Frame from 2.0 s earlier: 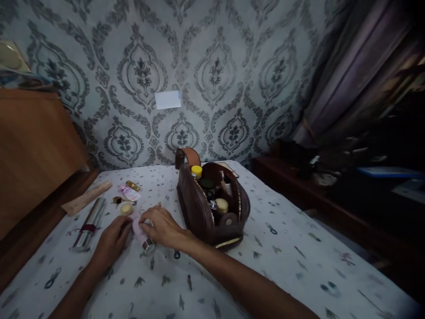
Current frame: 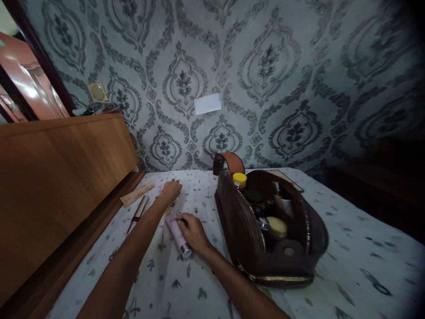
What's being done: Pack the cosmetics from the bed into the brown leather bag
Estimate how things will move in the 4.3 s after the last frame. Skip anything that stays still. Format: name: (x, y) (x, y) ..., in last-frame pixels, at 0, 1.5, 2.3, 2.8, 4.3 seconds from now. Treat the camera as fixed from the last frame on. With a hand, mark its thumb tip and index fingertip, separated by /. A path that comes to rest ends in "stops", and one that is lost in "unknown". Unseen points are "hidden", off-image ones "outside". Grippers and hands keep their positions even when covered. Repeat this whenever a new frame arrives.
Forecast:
pink tube with silver cap: (178, 235) (181, 244) stops
right hand: (180, 222)/(174, 221) (187, 207)/(187, 201) (190, 202)/(190, 200) (184, 204)/(183, 205) (190, 187)/(192, 190)

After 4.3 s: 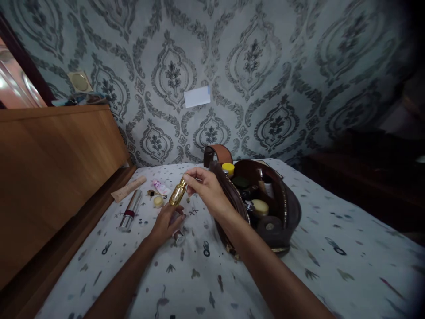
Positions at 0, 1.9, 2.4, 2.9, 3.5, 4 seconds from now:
small gold bottle: (178, 192) (259, 161) (267, 175) (268, 186) (268, 191) (268, 187)
right hand: (182, 174)/(184, 177) (259, 151)/(258, 151) (267, 166)/(265, 166) (267, 179)/(268, 178) (272, 187)/(266, 185) (270, 185)/(266, 185)

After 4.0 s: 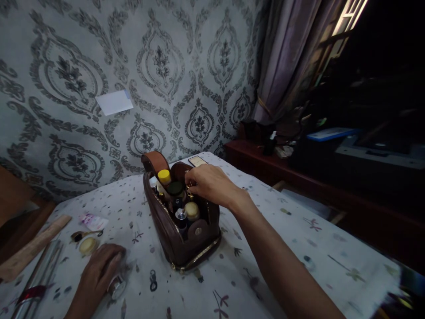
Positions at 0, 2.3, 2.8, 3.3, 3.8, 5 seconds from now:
pink tube with silver cap: (114, 280) (114, 280) (114, 280) (114, 280) (114, 280) (101, 270)
left hand: (121, 255)/(125, 254) (118, 258)/(123, 258) (119, 257)/(123, 257) (118, 257)/(122, 257) (119, 257)/(123, 257) (79, 244)/(76, 239)
right hand: (191, 187)/(189, 188) (187, 193)/(186, 196) (186, 192)/(186, 193) (186, 192)/(186, 194) (176, 187)/(178, 191) (98, 292)/(98, 267)

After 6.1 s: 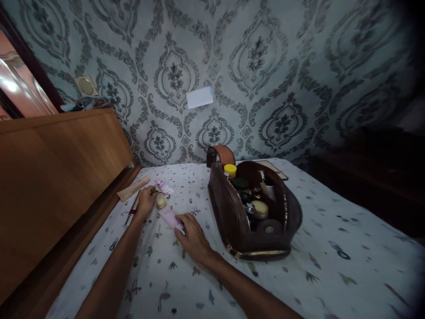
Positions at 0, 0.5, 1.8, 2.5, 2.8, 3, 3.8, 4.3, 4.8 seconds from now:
gold and black cap with thin applicator stick: (155, 190) (164, 196) (176, 205) (180, 203) (182, 204) (181, 206) (183, 199) (188, 191) (197, 186)
pink tube with silver cap: (171, 220) (179, 227) (179, 227) (179, 227) (179, 227) (179, 227) (179, 227) (179, 227) (168, 226)
left hand: (159, 189)/(156, 184) (166, 199)/(165, 192) (181, 205)/(177, 201) (185, 207)/(181, 195) (182, 207)/(183, 192) (178, 209)/(183, 194) (177, 206)/(181, 200) (186, 214)/(190, 208) (178, 237)/(179, 234)
right hand: (178, 229)/(174, 220) (184, 215)/(184, 208) (183, 215)/(183, 218) (188, 208)/(185, 205) (186, 201)/(181, 196) (183, 202)/(179, 197) (180, 203)/(181, 196) (188, 194)/(188, 187) (195, 189)/(195, 181)

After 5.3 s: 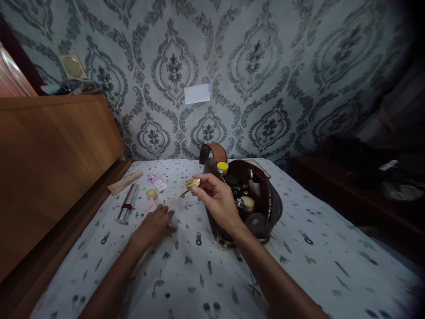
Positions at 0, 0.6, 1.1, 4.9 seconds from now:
gold and black cap with thin applicator stick: (193, 183) (191, 188) (206, 184) hidden
pink tube with silver cap: (157, 212) (144, 212) (148, 214) (148, 214)
left hand: (171, 228)/(172, 222) (181, 215)/(180, 214) (193, 208)/(199, 201) unknown
right hand: (193, 187)/(192, 179) (191, 190)/(189, 182) (205, 188)/(202, 180) (243, 169)/(240, 169)

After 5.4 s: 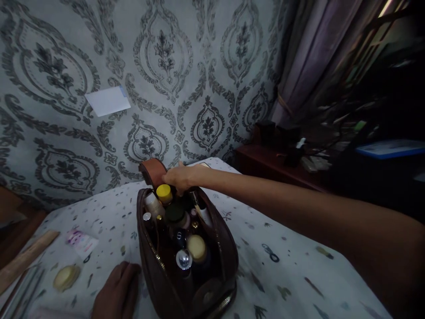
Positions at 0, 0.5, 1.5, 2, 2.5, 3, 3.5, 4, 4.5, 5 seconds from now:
left hand: (132, 282)/(138, 267) (133, 280)/(139, 267) (133, 280)/(138, 267) (132, 279)/(138, 267) (133, 279)/(139, 267) (133, 280)/(138, 268) (133, 278)/(139, 268) (132, 278)/(139, 274) (130, 280)/(138, 277) (96, 275)/(106, 267)

